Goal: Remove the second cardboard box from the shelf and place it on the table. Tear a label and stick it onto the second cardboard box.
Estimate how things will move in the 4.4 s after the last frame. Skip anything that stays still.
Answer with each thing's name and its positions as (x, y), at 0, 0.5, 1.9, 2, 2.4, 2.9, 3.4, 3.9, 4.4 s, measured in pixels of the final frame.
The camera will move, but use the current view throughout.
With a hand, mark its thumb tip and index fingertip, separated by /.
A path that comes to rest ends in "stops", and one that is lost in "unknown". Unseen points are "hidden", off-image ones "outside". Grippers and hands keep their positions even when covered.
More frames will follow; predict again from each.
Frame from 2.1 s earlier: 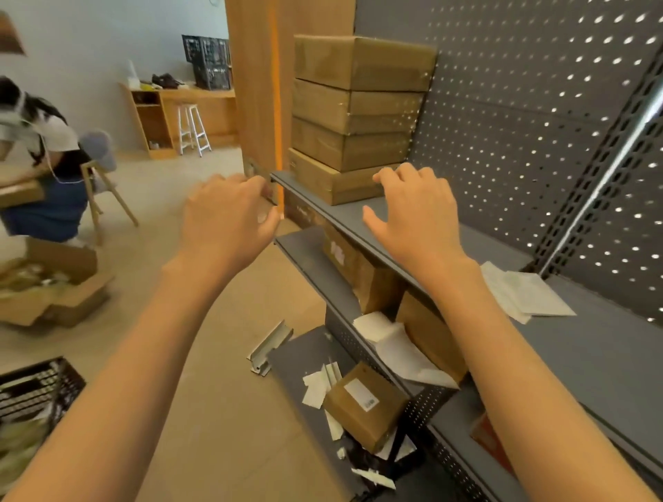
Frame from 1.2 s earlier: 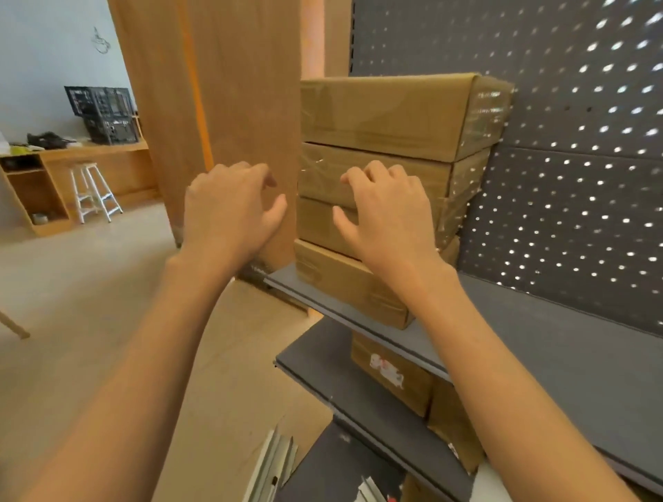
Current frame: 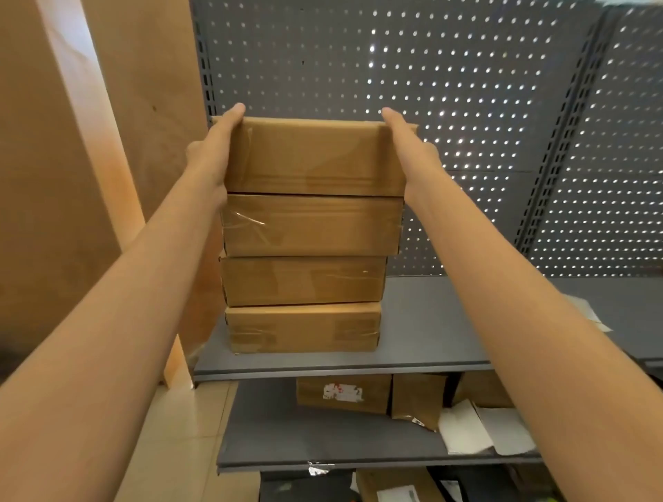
brown cardboard box: (316, 156) (324, 136) (513, 176) (510, 190) (488, 242) (470, 285) (473, 293) stops
left hand: (248, 99)/(224, 134) (250, 90)/(242, 112) (490, 163)/(455, 168) (483, 181)/(450, 184) (463, 241)/(427, 239) (442, 285)/(405, 285) (441, 294)/(406, 292) (498, 268)/(479, 256) (550, 266)/(533, 259)
right hand: (383, 110)/(415, 145) (408, 110)/(419, 138) (609, 180)/(589, 187) (599, 194)/(586, 200) (569, 252)/(560, 252) (539, 290)/(533, 292) (535, 295)/(531, 294) (560, 280)/(561, 271) (590, 282)/(588, 273)

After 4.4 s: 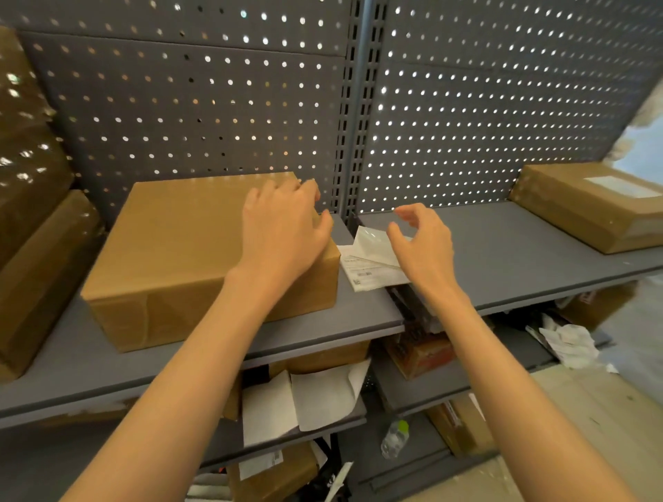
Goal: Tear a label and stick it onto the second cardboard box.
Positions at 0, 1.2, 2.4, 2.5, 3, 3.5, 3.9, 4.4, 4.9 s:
white printed shipping label: (375, 248) (375, 248) (398, 233) (398, 237) (403, 220) (410, 230) (405, 235) (392, 248) (394, 232)
left hand: (326, 202)/(312, 193) (389, 229)/(371, 220) (379, 221)/(377, 195) (380, 222)/(377, 209) (377, 197)/(374, 200) (422, 235)/(403, 231) (381, 220)/(383, 212) (385, 243)/(376, 239) (382, 235)/(361, 225)
right hand: (393, 221)/(396, 208) (392, 250)/(397, 240) (403, 239)/(397, 231) (412, 246)/(392, 221) (416, 196)/(422, 220) (414, 218)/(406, 221) (413, 219)/(413, 227) (405, 241)/(402, 247) (409, 227)/(406, 237)

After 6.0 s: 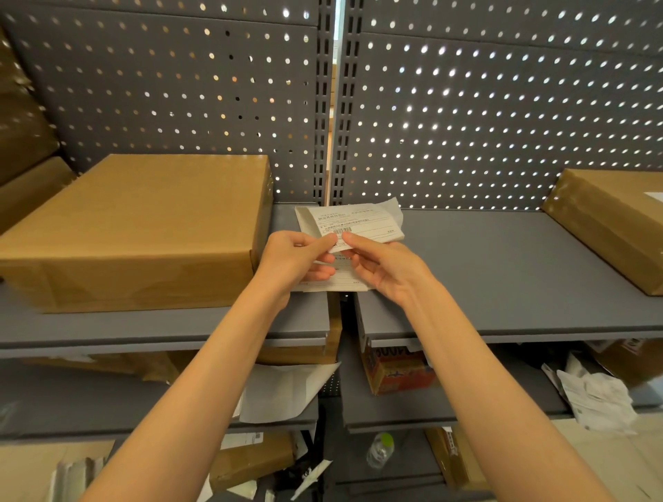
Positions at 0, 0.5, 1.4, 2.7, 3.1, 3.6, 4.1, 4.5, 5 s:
white printed shipping label: (355, 226) (357, 227) (357, 218) (358, 227) (349, 230) (341, 233) (317, 212) (301, 128) (306, 132)
translucent label backing paper: (390, 211) (394, 213) (401, 205) (411, 208) (412, 208) (414, 207) (399, 205) (357, 215) (349, 218)
left hand: (337, 234)/(335, 245) (340, 245)/(334, 246) (340, 239)/(337, 240) (329, 260)/(327, 267) (313, 261)/(312, 265) (296, 263)/(296, 269) (276, 220)/(275, 230) (261, 174)/(259, 185) (267, 179)/(261, 184)
right hand: (341, 237)/(344, 227) (343, 240)/(353, 230) (387, 220)/(379, 213) (408, 212)/(392, 207) (410, 213)/(395, 205) (416, 213)/(403, 205) (410, 213)/(397, 209) (382, 223)/(373, 218) (393, 202)/(348, 244)

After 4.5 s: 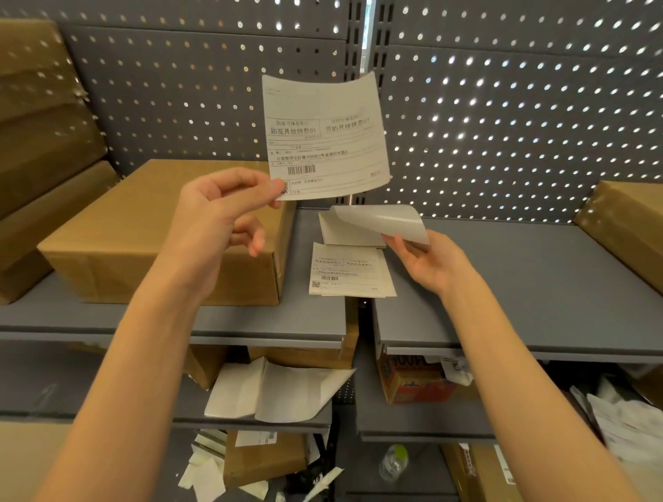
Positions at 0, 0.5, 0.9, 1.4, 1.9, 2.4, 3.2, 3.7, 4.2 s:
white printed shipping label: (325, 138) (331, 142) (322, 146) (262, 157) (197, 152) (183, 173) (195, 194) (200, 200) (201, 202)
translucent label backing paper: (378, 223) (370, 225) (364, 238) stops
left hand: (286, 180)/(284, 191) (292, 186)/(286, 190) (279, 189)/(278, 192) (195, 189)/(209, 207) (131, 138)/(144, 200) (147, 158)/(125, 189) (164, 180)/(145, 205) (170, 190)/(148, 213) (171, 193)/(150, 219)
right hand: (402, 231)/(393, 225) (414, 210)/(368, 251) (410, 182)/(382, 199) (313, 155)/(307, 156) (237, 120)/(243, 141) (218, 159)/(224, 171) (224, 180)/(230, 189) (232, 188)/(242, 201) (232, 189)/(240, 198)

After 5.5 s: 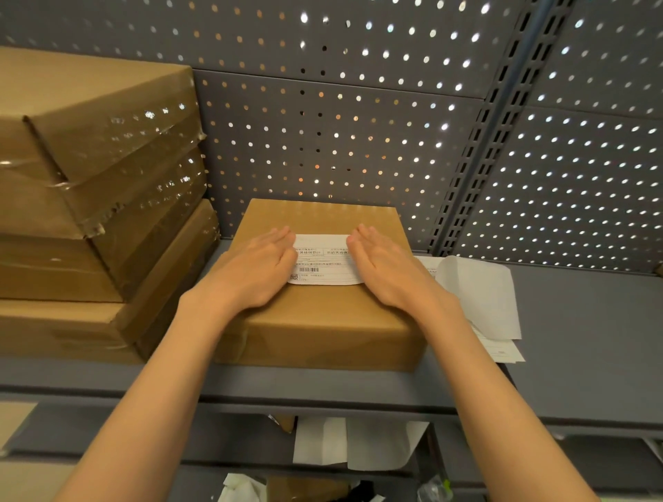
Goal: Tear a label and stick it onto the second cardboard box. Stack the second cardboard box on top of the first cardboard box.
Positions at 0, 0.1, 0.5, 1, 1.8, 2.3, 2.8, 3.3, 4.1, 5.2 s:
brown cardboard box: (319, 285) (319, 285) (319, 285) (319, 285) (319, 285) (319, 285) (321, 284) (327, 268) (625, 302) outside
white printed shipping label: (323, 259) (324, 259) (325, 254) (320, 260) (328, 264) (328, 264) (327, 261) (336, 245) (654, 281) outside
left hand: (293, 244)/(295, 224) (294, 244)/(292, 221) (318, 269)/(322, 245) (293, 265)/(294, 235) (299, 293)/(301, 256) (270, 285)/(273, 254) (248, 276)/(245, 278) (237, 262)/(243, 258) (500, 285)/(491, 259) outside
right hand: (350, 241)/(354, 230) (351, 240)/(355, 227) (326, 266)/(324, 251) (350, 265)/(352, 242) (347, 292)/(354, 263) (375, 285)/(389, 250) (393, 281)/(395, 276) (405, 276)/(414, 256) outside outside

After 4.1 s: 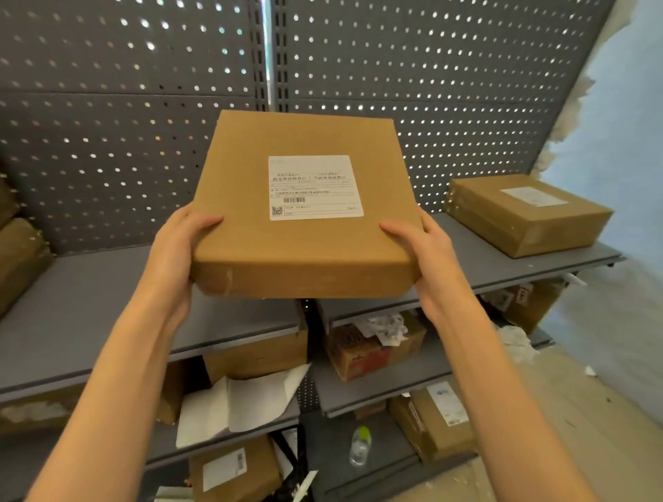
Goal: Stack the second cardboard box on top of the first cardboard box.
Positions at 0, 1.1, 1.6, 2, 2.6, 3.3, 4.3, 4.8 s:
brown cardboard box: (307, 205) (570, 179) (594, 161) (605, 145) (578, 161) (570, 174) stops
white printed shipping label: (314, 187) (585, 169) (605, 149) (617, 130) (587, 143) (578, 154) stops
left hand: (217, 208)/(223, 197) (507, 176)/(509, 165) (542, 162)/(541, 154) (567, 148)/(567, 142) (546, 153)/(550, 153) (541, 164)/(542, 167) (543, 155)/(506, 153) (568, 173)/(550, 164)
right hand: (383, 218)/(391, 198) (641, 203)/(644, 193) (653, 174)/(647, 163) (649, 148)/(634, 140) (613, 156)/(603, 155) (605, 163)/(592, 164) (616, 155)/(605, 151) (628, 156)/(619, 139)

